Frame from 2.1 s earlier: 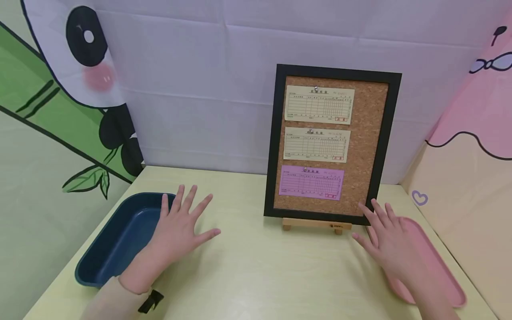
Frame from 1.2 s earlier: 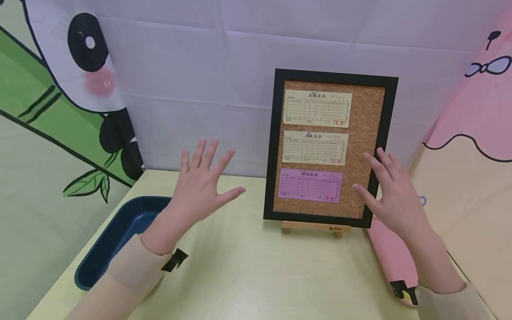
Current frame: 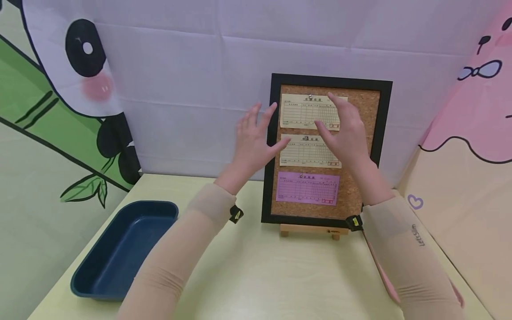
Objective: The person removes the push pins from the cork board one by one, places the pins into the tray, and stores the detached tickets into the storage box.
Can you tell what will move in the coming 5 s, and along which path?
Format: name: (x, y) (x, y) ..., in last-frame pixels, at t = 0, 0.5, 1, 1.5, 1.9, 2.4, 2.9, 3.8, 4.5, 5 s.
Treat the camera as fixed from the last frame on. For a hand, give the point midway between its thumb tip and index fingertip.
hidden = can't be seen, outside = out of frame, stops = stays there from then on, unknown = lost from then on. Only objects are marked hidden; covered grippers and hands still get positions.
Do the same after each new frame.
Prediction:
left hand: (276, 121) (283, 110) (284, 104) (283, 104) (283, 108) stops
right hand: (315, 108) (312, 97) (306, 94) stops

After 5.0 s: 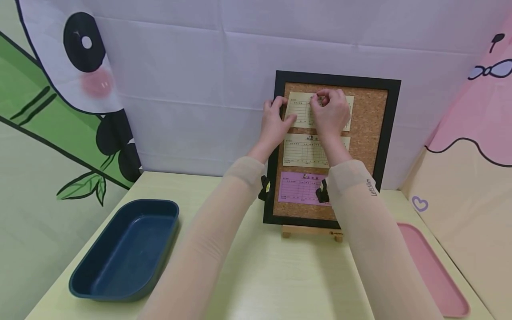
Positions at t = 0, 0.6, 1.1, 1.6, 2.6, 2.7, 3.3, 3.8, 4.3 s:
pale yellow paper ticket: (318, 111) (319, 111) (319, 111) (315, 112) (297, 111) (295, 111) (279, 116) (253, 124) (223, 139)
small metal push pin: (315, 95) (317, 95) (317, 96) (320, 100) (340, 104) (342, 104) (364, 113) (386, 134) (407, 158)
left hand: (285, 108) (285, 108) (284, 108) (277, 109) (257, 111) (255, 111) (234, 117) (207, 125) (178, 141)
right hand: (309, 96) (312, 96) (312, 97) (315, 101) (334, 105) (337, 105) (358, 115) (381, 136) (402, 160)

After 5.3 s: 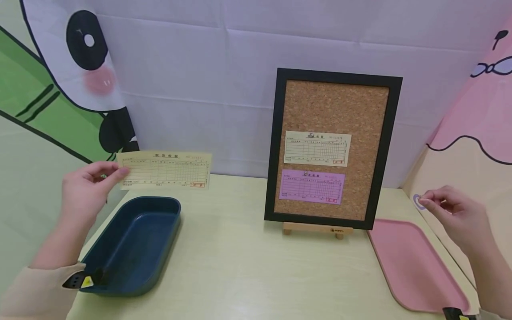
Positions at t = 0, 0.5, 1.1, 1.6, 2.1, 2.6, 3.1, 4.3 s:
pale yellow paper ticket: (164, 171) (149, 192) (137, 215) (134, 233) (142, 247) (142, 254) stops
small metal push pin: (419, 199) (414, 217) (407, 233) (402, 241) (399, 247) stops
left hand: (122, 170) (108, 183) (108, 195) (118, 206) (133, 218) (143, 224) (148, 226) (152, 201)
right hand: (413, 202) (408, 219) (399, 234) (396, 241) (392, 246) (391, 251) (391, 249) (405, 229)

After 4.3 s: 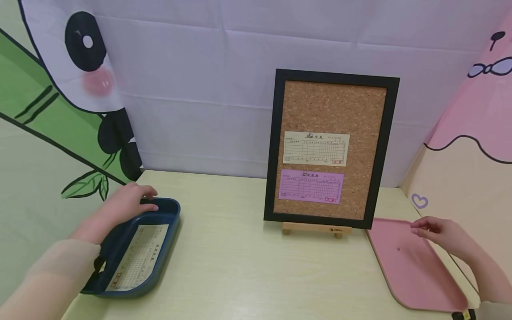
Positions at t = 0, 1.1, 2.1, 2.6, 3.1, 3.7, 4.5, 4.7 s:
left hand: (151, 202) (182, 175) (231, 166) (257, 165) (274, 160) (282, 150) (282, 141) (282, 142)
right hand: (403, 228) (401, 195) (364, 173) (341, 164) (321, 150) (311, 139) (302, 136) (302, 135)

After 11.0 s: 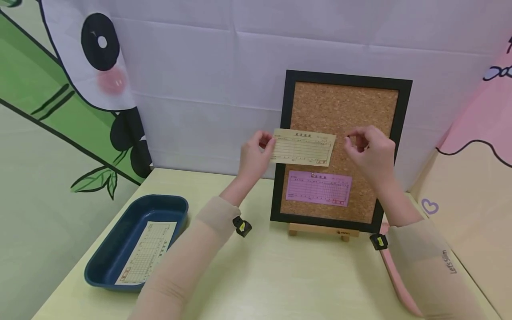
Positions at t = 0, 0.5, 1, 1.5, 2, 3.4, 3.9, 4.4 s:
pale yellow paper ticket: (303, 148) (296, 150) (283, 154) (258, 162) (233, 180) (161, 218) (145, 231) (143, 237)
small metal push pin: (347, 136) (368, 139) (393, 143) (417, 158) (426, 177) (420, 218) (421, 230) (418, 241)
left hand: (268, 140) (257, 137) (241, 139) (215, 147) (192, 163) (137, 190) (128, 197) (134, 204)
right hand: (341, 136) (363, 138) (390, 143) (414, 158) (422, 178) (414, 220) (414, 232) (410, 243)

